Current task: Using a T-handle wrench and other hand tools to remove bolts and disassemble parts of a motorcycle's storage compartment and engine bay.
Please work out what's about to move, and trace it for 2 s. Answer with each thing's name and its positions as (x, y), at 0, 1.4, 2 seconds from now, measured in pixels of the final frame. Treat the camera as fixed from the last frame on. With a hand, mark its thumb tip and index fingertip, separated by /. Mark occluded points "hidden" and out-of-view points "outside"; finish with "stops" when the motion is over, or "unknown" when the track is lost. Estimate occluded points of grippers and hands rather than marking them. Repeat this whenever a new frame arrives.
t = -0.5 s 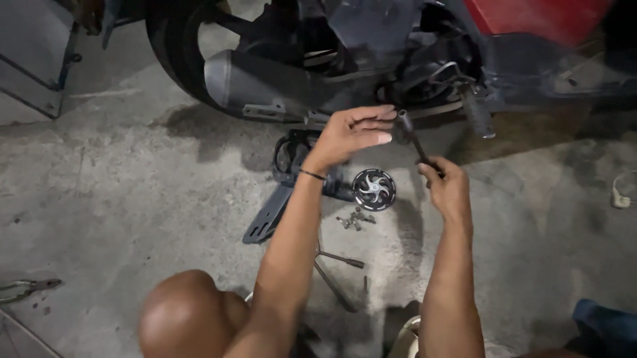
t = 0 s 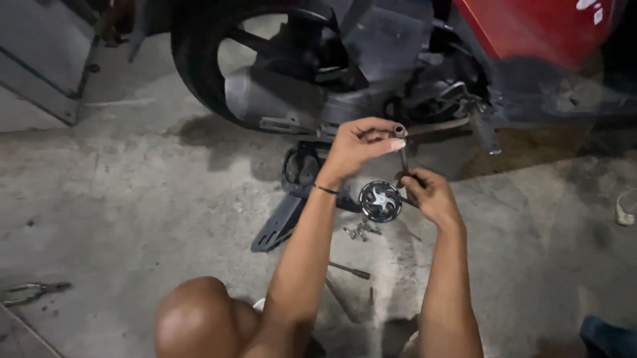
T-handle socket wrench: (404, 162) (370, 143) (370, 148)
left hand: (399, 145)/(397, 124) (379, 90)/(378, 80) (388, 90)/(388, 80)
right hand: (402, 176)/(399, 180) (343, 192)/(348, 192) (339, 192)/(345, 200)

